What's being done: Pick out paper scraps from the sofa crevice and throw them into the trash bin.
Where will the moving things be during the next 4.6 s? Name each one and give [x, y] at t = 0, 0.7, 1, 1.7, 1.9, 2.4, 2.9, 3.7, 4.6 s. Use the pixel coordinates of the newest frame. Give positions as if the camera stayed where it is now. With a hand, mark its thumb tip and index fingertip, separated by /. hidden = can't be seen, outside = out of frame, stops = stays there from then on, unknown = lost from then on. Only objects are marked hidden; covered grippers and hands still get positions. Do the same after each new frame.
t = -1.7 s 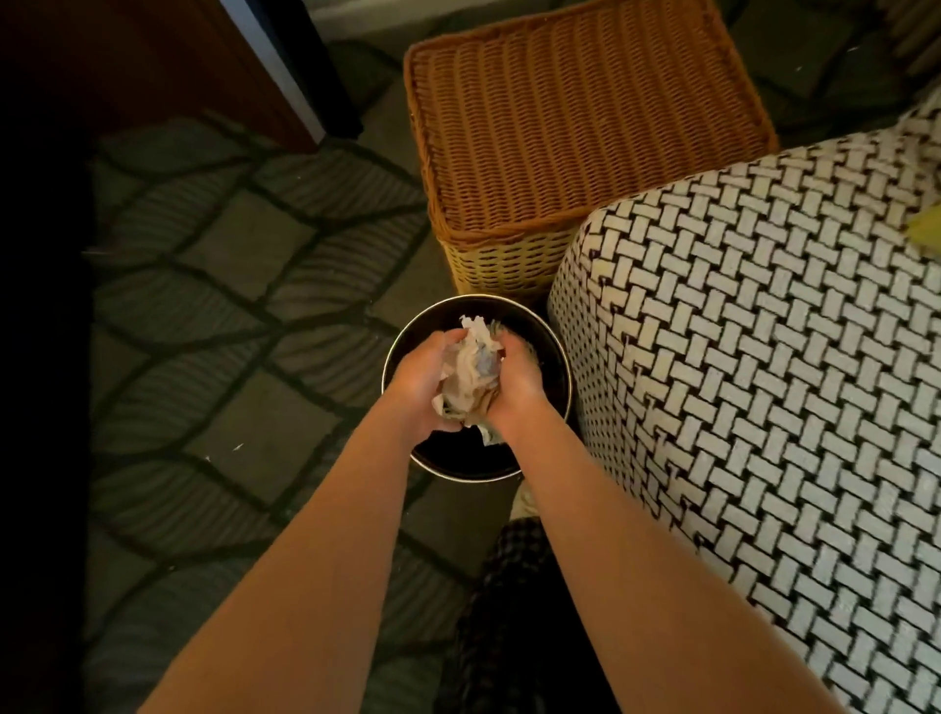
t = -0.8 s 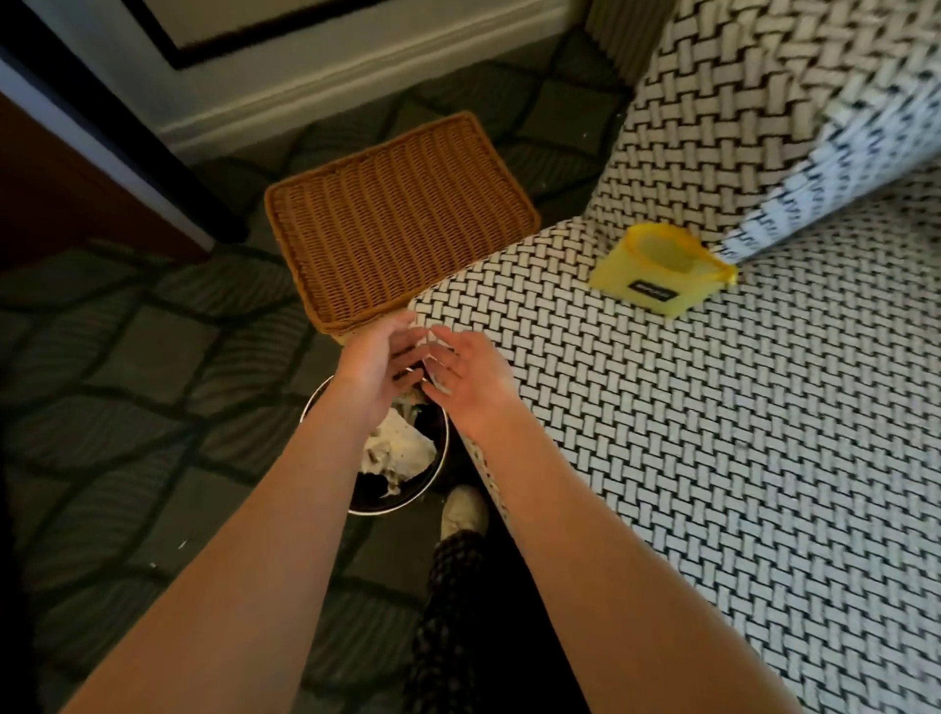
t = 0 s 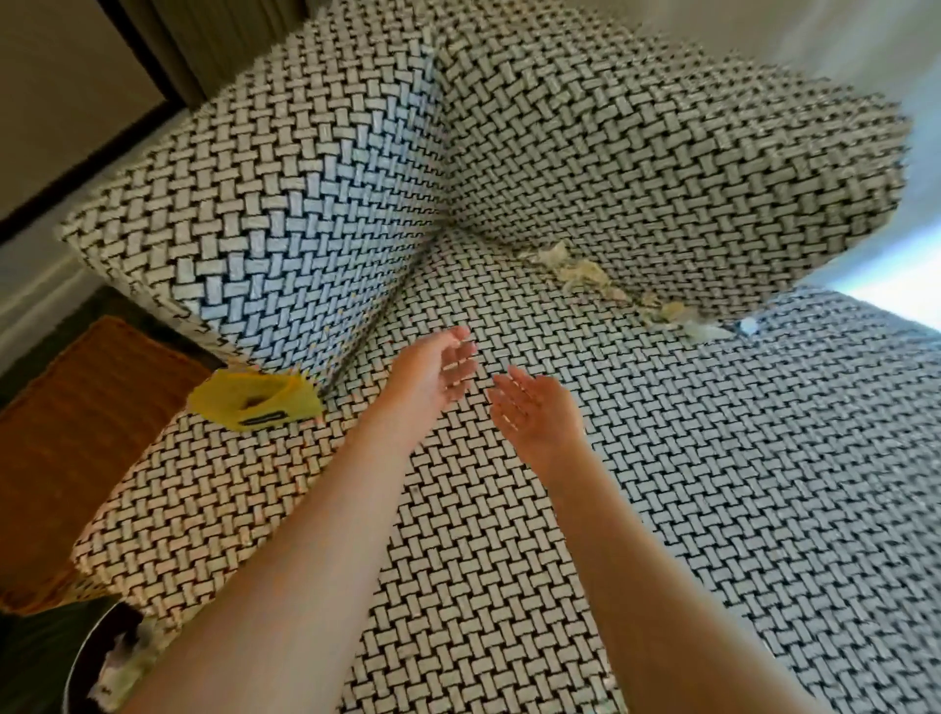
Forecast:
bunch of torn white paper strips: [576, 271] [576, 271] [576, 271] [563, 280] [563, 274] [574, 261] [551, 262] [554, 268] [515, 281]
left hand: [456, 344]/[470, 333] [579, 250]/[589, 250] [572, 259]/[574, 255] [542, 263]/[554, 251] [532, 271]/[545, 260] [539, 263]/[558, 266] [487, 264]/[502, 273] [482, 271]/[493, 280] [479, 264]/[494, 269]
right hand: [523, 381]/[499, 368] [597, 294]/[591, 284] [593, 273]/[585, 279] [604, 270]/[598, 280] [620, 264]/[611, 276] [532, 267]/[531, 267] [527, 265]/[575, 251] [547, 258]/[569, 263] [507, 276]/[501, 268]

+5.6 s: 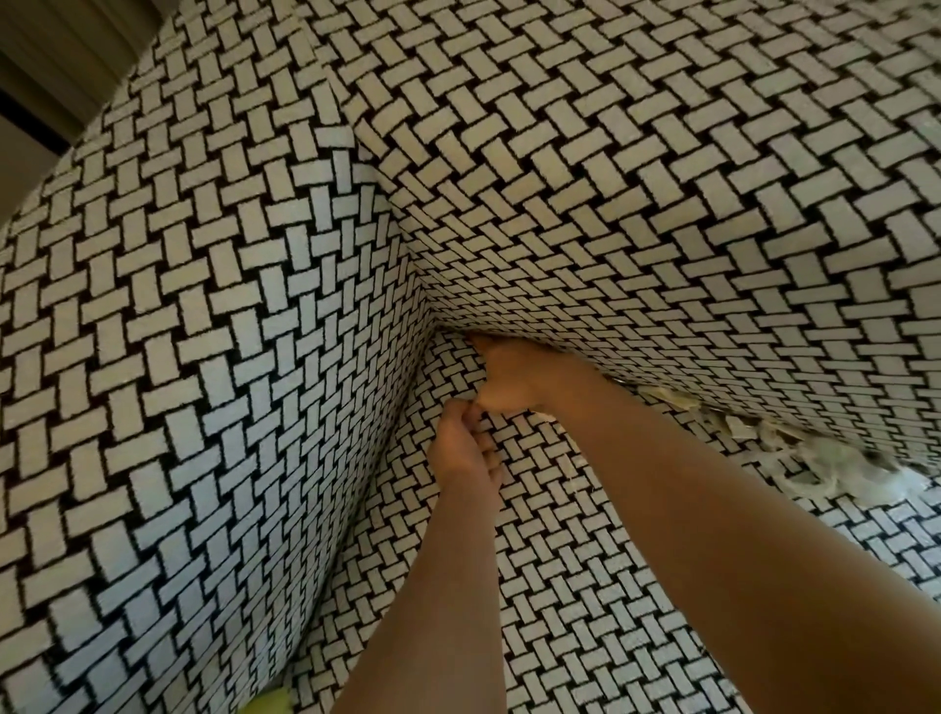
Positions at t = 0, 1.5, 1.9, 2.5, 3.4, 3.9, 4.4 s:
bunch of torn white paper strips: [544, 414] [634, 424] [656, 442] [640, 491] [649, 475] [641, 485] [655, 484]
left hand: [475, 408]/[484, 419] [547, 401]/[565, 424] [640, 377]/[613, 396] [667, 393]/[654, 409] [643, 395]/[669, 410] [613, 395]/[626, 419] [595, 398]/[609, 422]
right hand: [461, 417]/[470, 339] [623, 416]/[661, 393] [654, 413]/[651, 398] [684, 404]/[685, 406] [665, 403]/[651, 396] [652, 420]/[633, 410] [676, 450]/[671, 427]

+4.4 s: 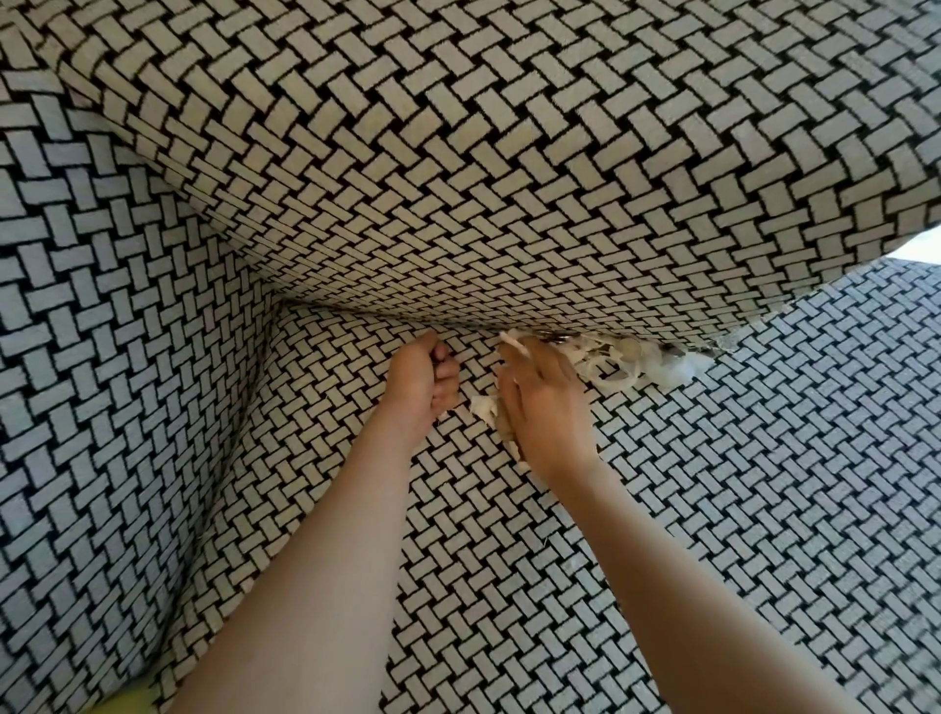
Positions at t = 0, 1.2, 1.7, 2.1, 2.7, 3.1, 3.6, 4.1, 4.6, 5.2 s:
bunch of torn white paper strips: [496, 408] [498, 406] [445, 417] [468, 476] outside outside outside outside outside outside
few silver coins: hidden [418, 397] [360, 445] [316, 510] outside outside outside hidden hidden hidden
left hand: [435, 341]/[439, 356] [419, 359]/[429, 364] [359, 415]/[372, 399] [321, 470]/[332, 458] [159, 702]/[145, 710] outside outside outside outside outside
right hand: [507, 372]/[506, 356] [480, 414]/[475, 403] [438, 412]/[435, 393] [467, 431]/[457, 425] [226, 635]/[222, 673] outside outside outside outside outside

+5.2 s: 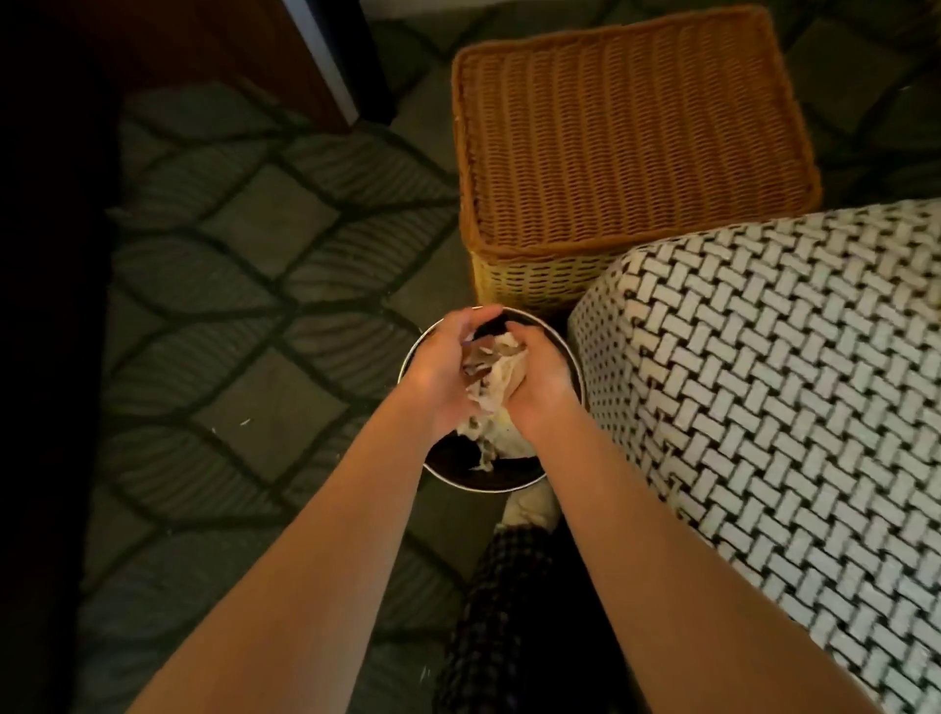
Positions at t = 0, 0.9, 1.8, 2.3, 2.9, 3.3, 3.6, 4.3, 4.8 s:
bunch of torn white paper strips: [496, 372] [510, 445] hidden hidden hidden hidden hidden hidden hidden
left hand: [486, 313]/[514, 312] [552, 297]/[587, 298] outside outside outside outside outside outside outside
right hand: [500, 330]/[477, 338] [604, 344]/[570, 340] outside outside outside outside outside outside outside

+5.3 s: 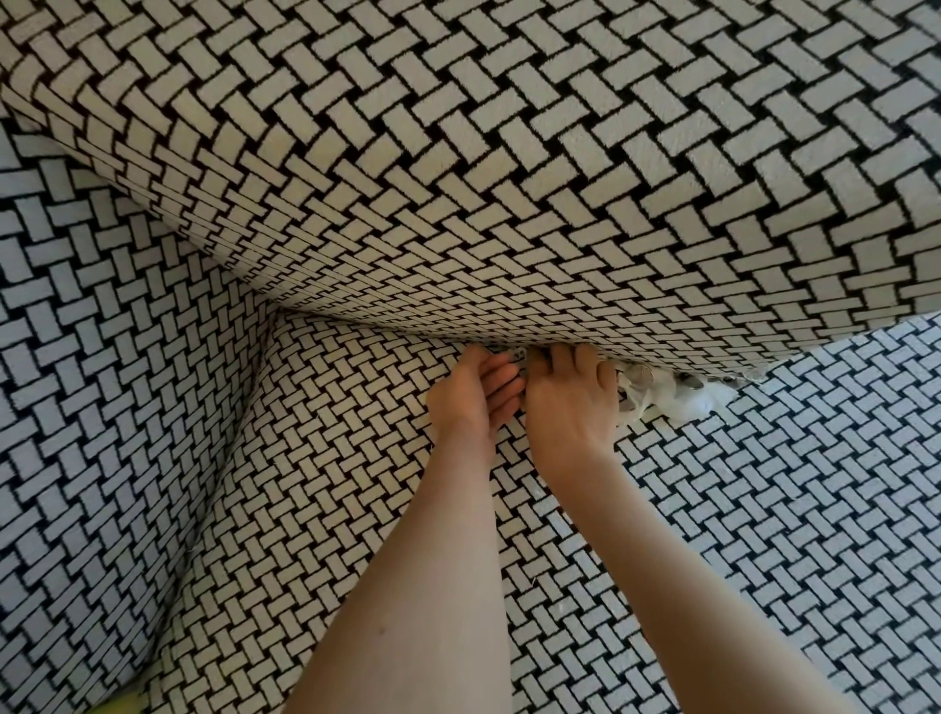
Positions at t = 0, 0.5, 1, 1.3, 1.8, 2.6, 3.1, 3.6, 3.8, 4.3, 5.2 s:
few silver coins: hidden [639, 377] [639, 377] [580, 370] [512, 430] hidden hidden [528, 424] [531, 418] [484, 434] hidden
left hand: [490, 349]/[513, 357] [489, 350]/[512, 357] [487, 348]/[513, 356] [487, 348]/[511, 357] [504, 377]/[558, 373] [522, 394]/[534, 393] [524, 395]/[540, 389] [521, 389]/[550, 385] [523, 378]/[568, 375] [487, 390]/[490, 392] [428, 392]/[417, 404]
right hand: [538, 397]/[548, 366] [538, 409]/[543, 400] [575, 382]/[563, 346] [596, 367]/[584, 359] [509, 414]/[503, 400] [639, 369]/[642, 369] [700, 395]/[702, 385] [684, 380]/[673, 371] [554, 416]/[539, 404] [557, 393]/[535, 369] [486, 358]/[497, 368]

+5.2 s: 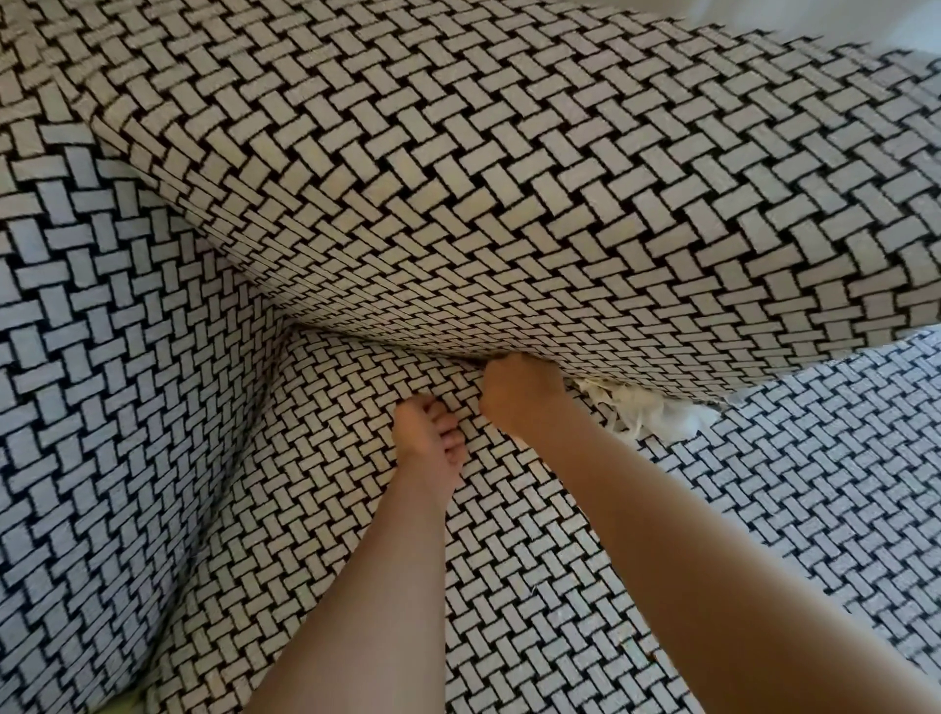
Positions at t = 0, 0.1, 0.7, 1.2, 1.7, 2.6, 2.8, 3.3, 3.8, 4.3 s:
bunch of white tissue and paper scraps: [650, 414] [650, 414] [650, 414] [681, 436] [673, 426] [688, 415] [710, 435] [685, 477] [697, 496] [664, 533]
left hand: [437, 407]/[429, 417] [437, 407]/[429, 418] [442, 409]/[435, 416] [441, 406]/[439, 416] [442, 407]/[446, 414] stops
right hand: [493, 377]/[502, 387] [519, 385]/[527, 392] [538, 399]/[528, 355] [569, 394]/[575, 373] [641, 466]/[626, 443] [651, 398]/[714, 400] [688, 413]/[711, 398] [675, 446]/[669, 431] [674, 439]/[661, 452] [608, 467]/[612, 439]

